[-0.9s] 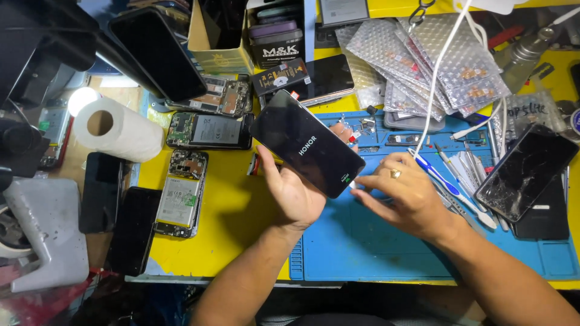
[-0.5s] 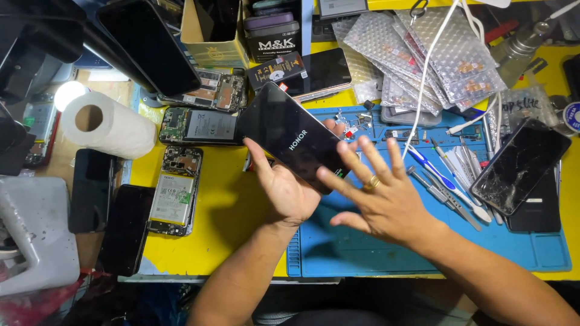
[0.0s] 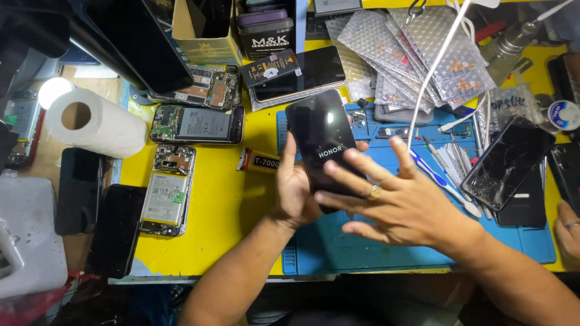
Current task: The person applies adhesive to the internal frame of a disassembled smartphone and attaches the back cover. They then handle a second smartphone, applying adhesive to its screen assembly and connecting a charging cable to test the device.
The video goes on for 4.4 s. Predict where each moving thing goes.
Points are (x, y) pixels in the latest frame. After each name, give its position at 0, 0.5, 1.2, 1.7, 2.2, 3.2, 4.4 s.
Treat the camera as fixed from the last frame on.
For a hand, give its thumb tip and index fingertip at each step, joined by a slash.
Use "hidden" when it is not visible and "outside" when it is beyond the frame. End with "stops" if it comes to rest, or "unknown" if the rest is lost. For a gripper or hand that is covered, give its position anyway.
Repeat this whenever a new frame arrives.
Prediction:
black Honor smartphone: (326, 147) (338, 159) (327, 150) (329, 148) (337, 147) (316, 130) (327, 139)
white charging cable: (415, 113) (415, 113) (415, 113) (429, 95) (470, 77) (469, 100) (446, 89)
left hand: (290, 134)/(351, 134) (302, 141)/(358, 139) (299, 142)/(347, 128) (334, 141)/(342, 140) (339, 156)/(338, 130) (325, 145)/(324, 121) (333, 152)/(329, 126)
right hand: (343, 227)/(318, 193) (354, 132)/(355, 74) (340, 193)/(322, 153) (428, 109)/(419, 100) (439, 120)/(439, 105) (402, 161)/(397, 140) (394, 143)/(389, 131)

